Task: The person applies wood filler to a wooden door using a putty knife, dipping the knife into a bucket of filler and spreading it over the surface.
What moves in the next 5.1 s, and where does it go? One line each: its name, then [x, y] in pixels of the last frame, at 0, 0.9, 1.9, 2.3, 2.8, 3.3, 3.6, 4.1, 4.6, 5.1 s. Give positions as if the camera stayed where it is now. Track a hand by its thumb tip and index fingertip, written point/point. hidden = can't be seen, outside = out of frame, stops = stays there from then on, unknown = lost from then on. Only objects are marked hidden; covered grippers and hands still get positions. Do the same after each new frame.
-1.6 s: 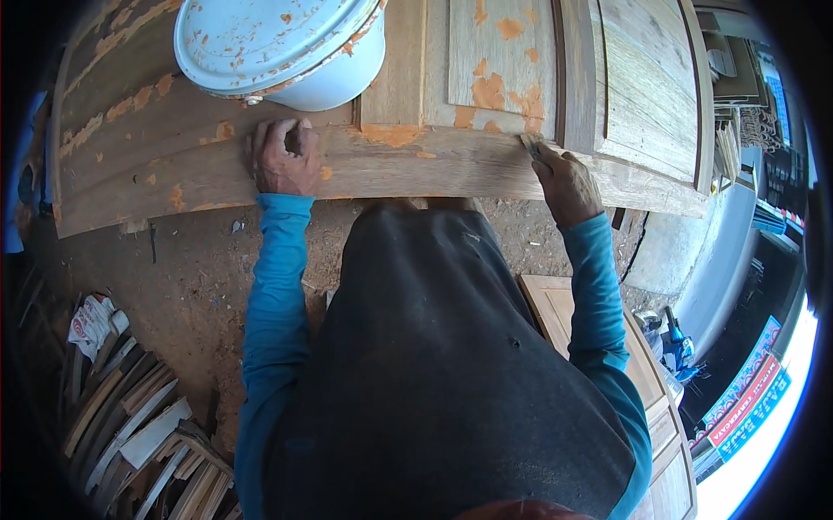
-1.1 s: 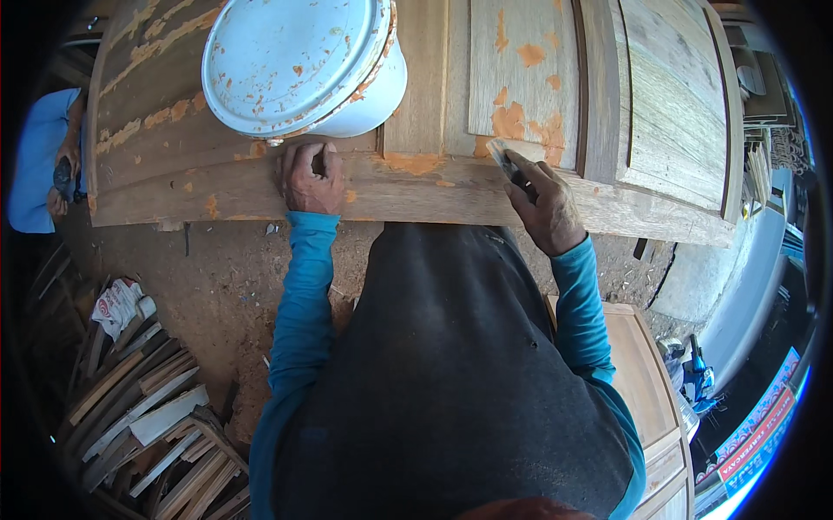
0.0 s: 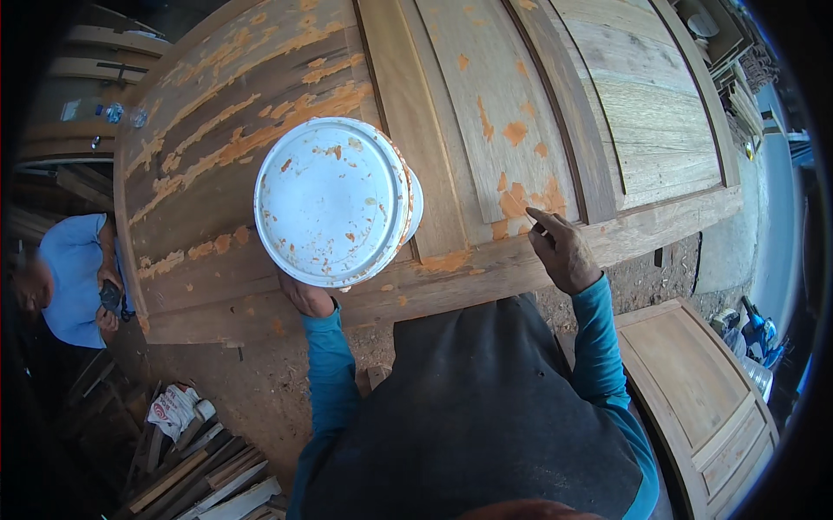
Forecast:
metal putty knife: [536, 218] [465, 237] [345, 168] [348, 218] [359, 225] [369, 231] [374, 234] [500, 249] [613, 229] [589, 236]
white plastic bucket lid: [331, 201] [318, 210] [300, 219] [208, 245] [223, 247] [230, 253] [220, 252] [267, 233] [329, 239] [337, 238]
left hand: [296, 266]/[286, 242] [244, 207]/[243, 194] [327, 312]/[251, 221] [224, 293]/[222, 249] [290, 283]/[252, 270] [293, 279]/[265, 279] [284, 282]/[247, 280] [277, 273]/[243, 244] [348, 324]/[282, 231] [359, 296]/[316, 243]
right hand: [532, 234]/[527, 210] [478, 264]/[473, 239] [380, 220]/[363, 197] [405, 212]/[374, 200] [400, 235]/[391, 232] [395, 252]/[398, 255] [398, 227]/[413, 220] [519, 263]/[510, 277] [617, 245]/[613, 230] [596, 251]/[589, 230]

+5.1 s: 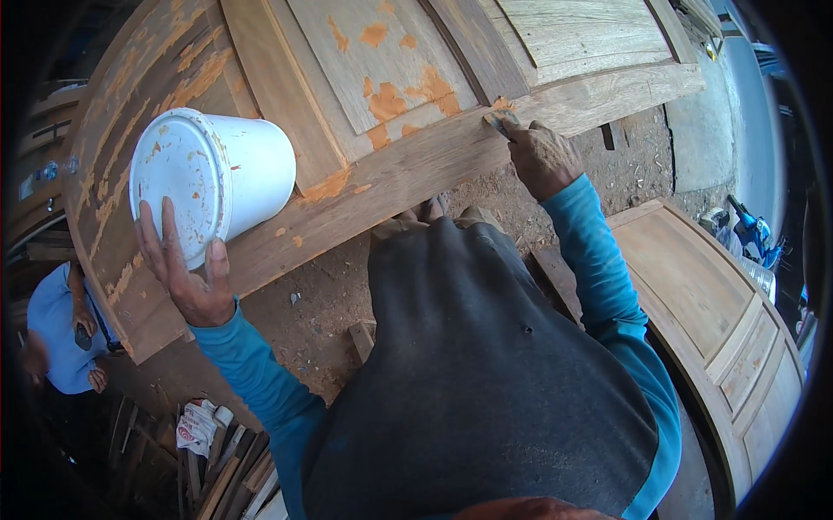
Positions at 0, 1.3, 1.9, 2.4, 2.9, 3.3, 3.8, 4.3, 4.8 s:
metal putty knife: [504, 125] [528, 130] [547, 99] [536, 101] [539, 93] [537, 95] [539, 102] [500, 105] [557, 135]
white plastic bucket lid: [176, 190] [188, 160] stops
left hand: [212, 240]/[165, 200] [216, 255]/[161, 213] [203, 243]/[156, 222] [202, 243]/[160, 221] [200, 245]/[159, 222] [202, 249]/[161, 223] [207, 252]/[162, 223] [207, 258]/[161, 228] [156, 183]/[146, 178]
right hand: [516, 141]/[504, 119] [535, 145]/[521, 124] [569, 120]/[554, 104] [568, 105]/[549, 96] [563, 97]/[550, 91] [552, 103]/[552, 109] [557, 107]/[552, 112] [531, 121]/[506, 105] [555, 165]/[564, 137]

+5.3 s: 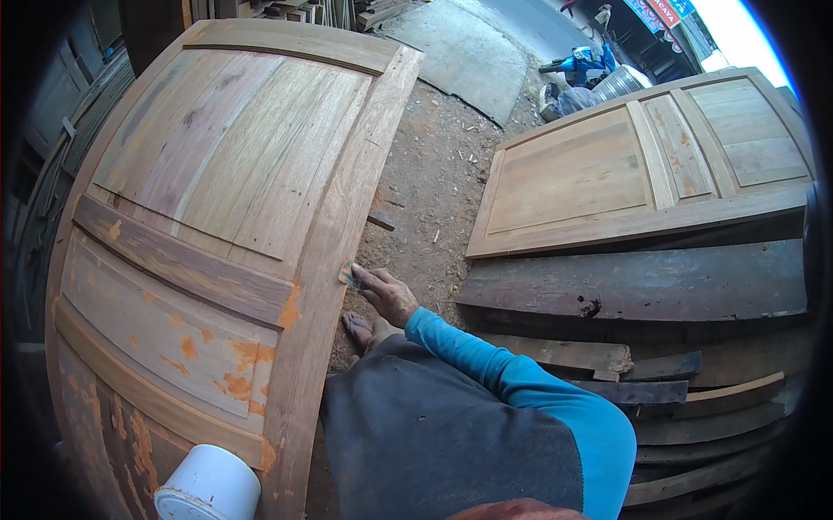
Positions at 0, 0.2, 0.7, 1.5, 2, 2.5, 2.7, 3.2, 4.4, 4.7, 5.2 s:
metal putty knife: [350, 277] [346, 276] [351, 280] [388, 273] [387, 263] [365, 274] [332, 296] [288, 325] [292, 327] [281, 312] [284, 278]
left hand: [171, 488]/[162, 488] [172, 491]/[163, 492] [176, 500]/[164, 502] outside outside outside stops
right hand: [363, 295]/[354, 266] [360, 295]/[350, 267] [366, 297]/[353, 274] [400, 283]/[401, 283] [395, 275]/[402, 272] [375, 283]/[385, 279] [348, 300]/[347, 292] [310, 308]/[293, 309] [309, 312]/[290, 319] [300, 305]/[275, 299] [308, 271]/[287, 270]

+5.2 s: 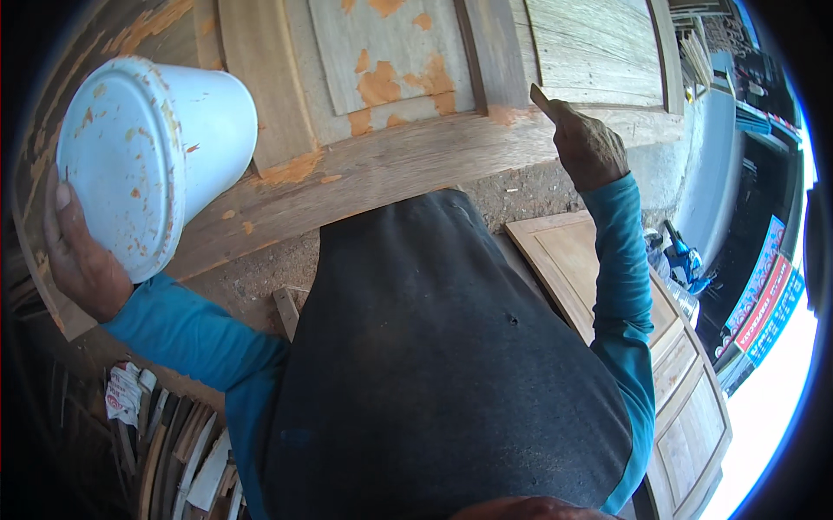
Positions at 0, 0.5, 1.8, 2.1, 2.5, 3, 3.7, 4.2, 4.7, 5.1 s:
metal putty knife: [543, 101] [570, 155] [563, 74] [559, 59] [553, 65] [551, 68] [540, 84] [540, 81] [555, 70] [546, 63]
white plastic bucket lid: [116, 169] [116, 169] [116, 169] [116, 169] [116, 169] [116, 169] [115, 160] [120, 150] [52, 245] [43, 278]
left hand: [61, 180]/[62, 160] [60, 180]/[60, 157] [65, 167]/[66, 168] [47, 251]/[46, 247] [167, 188]/[104, 194] [169, 179]/[101, 191] [165, 184]/[98, 202] [176, 177]/[100, 195] [89, 316]/[75, 305] [70, 347]/[76, 320]
right hand: [567, 129]/[553, 103] [580, 174]/[578, 169] [581, 97]/[571, 80] [577, 81]/[567, 65] [568, 87]/[561, 71] [561, 89]/[554, 72] [568, 97]/[551, 79] [573, 90]/[552, 79] [582, 92]/[570, 73] [551, 73]/[542, 56]

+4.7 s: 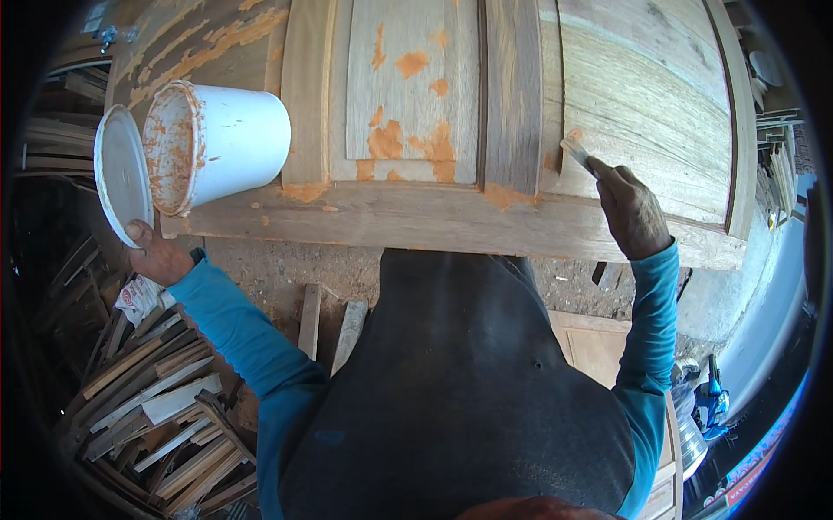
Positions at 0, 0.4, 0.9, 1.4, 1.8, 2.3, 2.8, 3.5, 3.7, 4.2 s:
metal putty knife: [578, 155] [554, 144] [518, 97] [553, 258] [533, 253] [549, 242] [516, 262] [519, 267] [517, 267] [548, 272]
white plastic bucket lid: [124, 175] [114, 184] [112, 172] [177, 145] [170, 144] stops
left hand: [130, 224]/[127, 213] [110, 233]/[124, 221] [130, 207]/[113, 190] [175, 243]/[163, 143] [133, 280]/[116, 195] [191, 339]/[167, 262] [243, 291]/[233, 241] [246, 207]/[247, 176] [253, 205]/[257, 176] [254, 207]/[257, 184]
right hand: [604, 185]/[594, 161] [555, 156]/[553, 135] [530, 125]/[527, 115] [536, 279]/[555, 261] [509, 282]/[522, 266] [547, 255]/[530, 256] [510, 277]/[504, 276] [524, 284]/[509, 290] [526, 283]/[512, 291] [540, 297]/[547, 285]

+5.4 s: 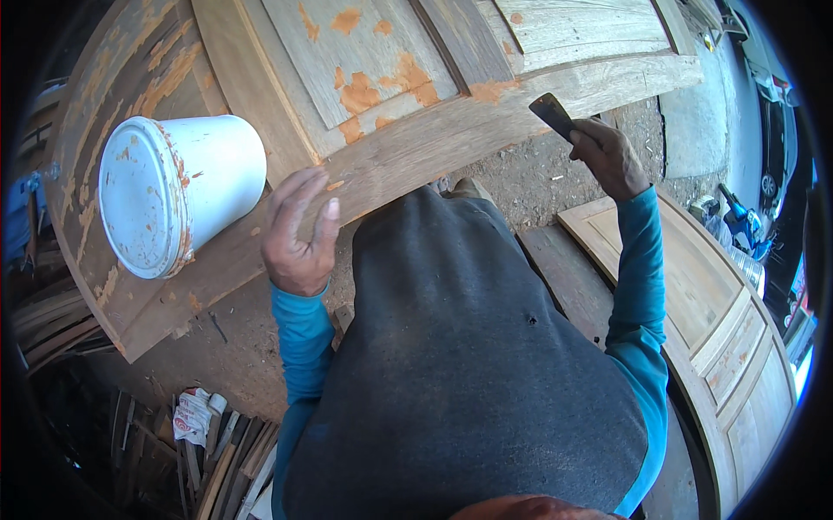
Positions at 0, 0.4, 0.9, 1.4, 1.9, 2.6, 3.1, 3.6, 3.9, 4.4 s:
metal putty knife: [553, 117] [453, 92] [358, 38] outside outside outside outside [344, 2] [380, 37] [394, 44]
left hand: [327, 201]/[319, 175] [460, 142]/[444, 103] [362, 51]/[353, 29] [353, 6]/outside [351, 1]/outside outside outside [334, 11]/outside [372, 55]/[369, 26] [388, 58]/[387, 33]
right hand: [575, 135]/[570, 132] [463, 114]/[452, 113] [509, 18]/[507, 10] [505, 12]/[507, 3] [506, 13]/[506, 3] [506, 14]/[507, 5] [500, 19]/[500, 13] [496, 24]/[491, 11] [502, 14]/[503, 5] [504, 18]/[505, 10]

